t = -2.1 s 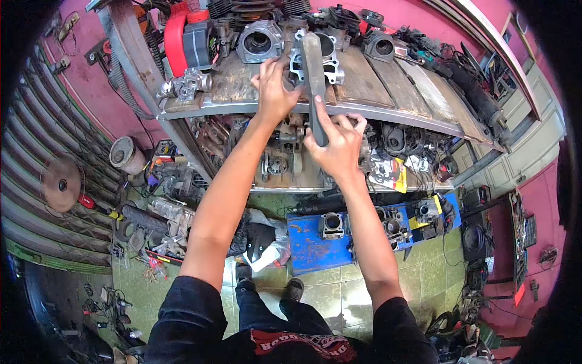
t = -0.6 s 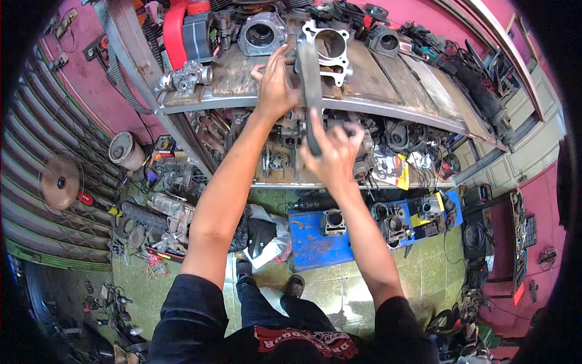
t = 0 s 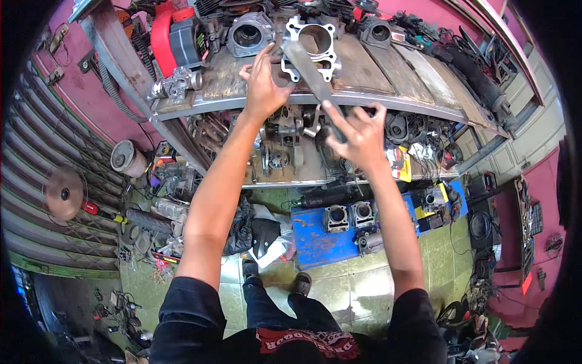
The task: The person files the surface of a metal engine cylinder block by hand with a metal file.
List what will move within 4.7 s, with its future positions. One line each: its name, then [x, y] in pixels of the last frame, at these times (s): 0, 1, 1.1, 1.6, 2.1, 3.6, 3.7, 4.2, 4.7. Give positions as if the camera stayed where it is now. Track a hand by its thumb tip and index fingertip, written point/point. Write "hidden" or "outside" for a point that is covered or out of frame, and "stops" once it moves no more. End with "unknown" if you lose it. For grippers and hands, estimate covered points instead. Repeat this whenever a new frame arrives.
long flat metal file: [316, 86] [337, 99] [340, 86] [344, 86] [339, 103] [299, 89] [299, 95] [308, 121] [311, 100]
right hand: [334, 133]/[326, 101] [309, 133]/[337, 107] [317, 110]/[343, 85] [330, 105]/[352, 80] [324, 137]/[343, 104] [305, 137]/[307, 102] [303, 142]/[303, 112] [310, 163]/[311, 134] [307, 152]/[314, 120]

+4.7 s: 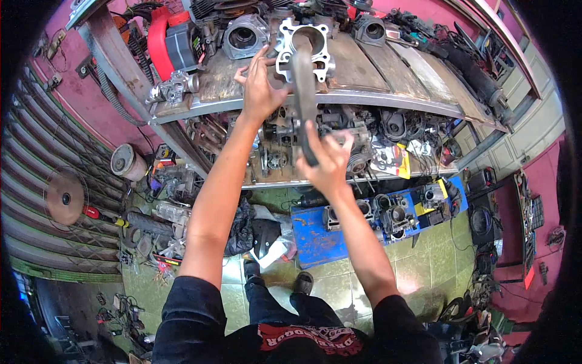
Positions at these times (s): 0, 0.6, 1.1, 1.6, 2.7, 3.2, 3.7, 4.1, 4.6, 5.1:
long flat metal file: [306, 100] [315, 109] [333, 109] [344, 71] [292, 88] [337, 104] [339, 66] [332, 43] [339, 84] [352, 62]
right hand: [303, 151]/[309, 120] [303, 153]/[314, 123] [317, 145]/[338, 114] [324, 110]/[347, 77] [290, 136]/[294, 97] [336, 146]/[340, 116] [328, 97]/[346, 63] [319, 89]/[336, 49] [324, 125]/[340, 90] [345, 77]/[351, 60]

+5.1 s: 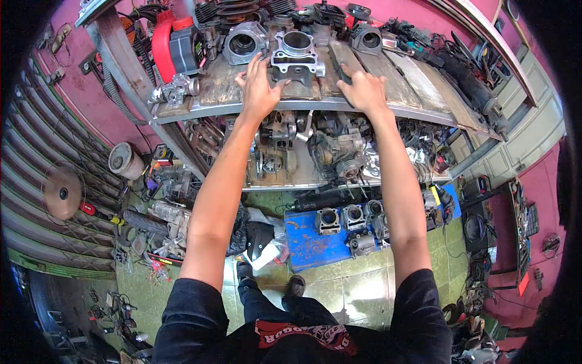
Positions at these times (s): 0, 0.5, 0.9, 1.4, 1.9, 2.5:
long flat metal file: [346, 71] [338, 80] [335, 79] [332, 78] stops
silver engine cylinder block: [296, 58] [292, 65] [292, 65] [293, 64] [254, 65] [230, 81]
left hand: [289, 82]/[269, 57] [288, 79]/[267, 58] [287, 78]/[270, 54] [286, 81]/[279, 60] [245, 83]/[236, 59] [218, 91]/[218, 67]
right hand: [338, 85]/[345, 69] [343, 76]/[352, 63] [321, 80]/[324, 55] [313, 74]/[311, 57] [271, 77]/[275, 59] [243, 86]/[240, 66]

